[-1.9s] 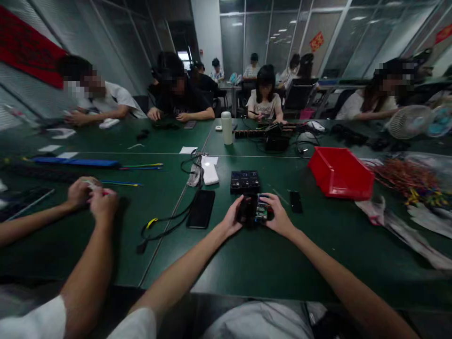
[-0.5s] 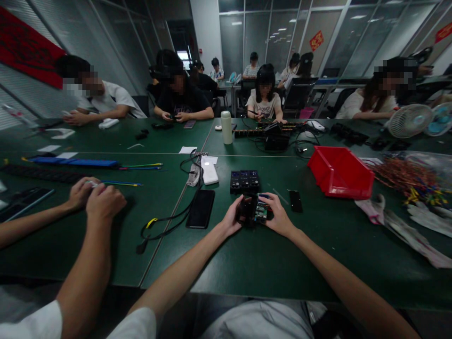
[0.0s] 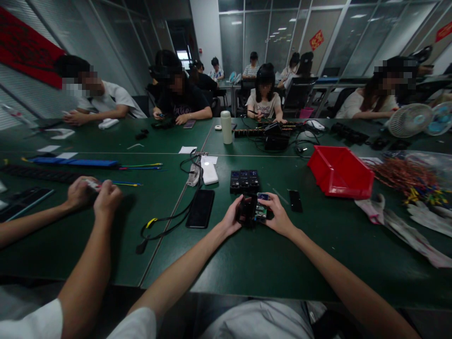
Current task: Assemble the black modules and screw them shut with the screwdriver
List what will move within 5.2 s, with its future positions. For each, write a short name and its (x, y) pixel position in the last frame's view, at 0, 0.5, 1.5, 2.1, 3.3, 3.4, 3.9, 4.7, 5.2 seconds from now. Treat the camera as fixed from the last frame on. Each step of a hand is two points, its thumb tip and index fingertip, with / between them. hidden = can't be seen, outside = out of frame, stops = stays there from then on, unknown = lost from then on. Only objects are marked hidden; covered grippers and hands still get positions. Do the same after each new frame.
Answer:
right hand: (260, 219)/(259, 201) (260, 219)/(260, 202) (260, 219)/(263, 197) (260, 219)/(269, 194) (262, 220)/(265, 195) (263, 220)/(266, 196) (263, 218)/(264, 196) (264, 218)/(262, 196) (263, 218)/(265, 195)

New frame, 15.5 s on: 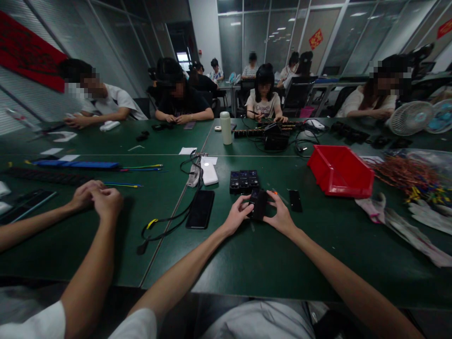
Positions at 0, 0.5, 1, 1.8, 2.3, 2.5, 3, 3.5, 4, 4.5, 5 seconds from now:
left hand: (253, 206)/(253, 198) (255, 210)/(256, 205) (252, 205)/(257, 204) (259, 214)/(257, 201) (258, 214)/(258, 204) (260, 216)/(259, 204) (261, 217)/(260, 203) (261, 218)/(260, 204) (254, 209)/(248, 192) (255, 207)/(250, 194) (250, 202)/(253, 199)
right hand: (261, 216)/(268, 192) (262, 219)/(268, 195) (262, 217)/(269, 194) (258, 220)/(262, 196) (264, 208)/(265, 193) (264, 208)/(262, 196) (265, 208)/(262, 199) (264, 207)/(264, 201) (258, 216)/(258, 199) (265, 206)/(267, 195) (270, 202)/(271, 194)

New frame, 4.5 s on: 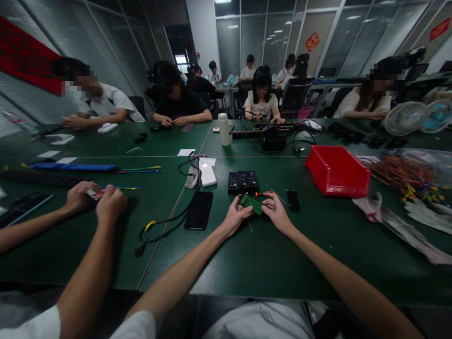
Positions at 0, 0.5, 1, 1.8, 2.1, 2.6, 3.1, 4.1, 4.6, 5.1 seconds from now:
right hand: (263, 207)/(264, 195) (268, 202)/(268, 194) (268, 203)/(267, 196) (268, 200)/(268, 192) (269, 198)/(270, 192) (268, 199)/(268, 192) stops

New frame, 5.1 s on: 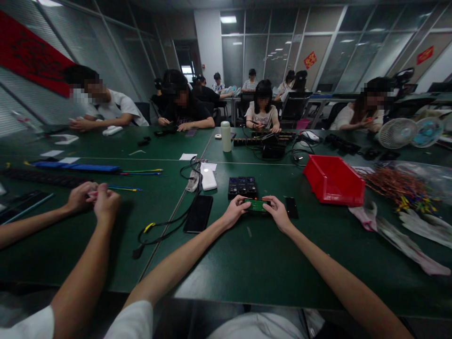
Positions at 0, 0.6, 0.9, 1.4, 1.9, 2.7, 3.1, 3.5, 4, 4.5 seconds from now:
left hand: (249, 204)/(249, 200) (249, 204)/(248, 200) (249, 203)/(248, 201) (249, 203)/(249, 201) (250, 203)/(250, 199) (249, 202)/(250, 197) (254, 211)/(252, 197) stops

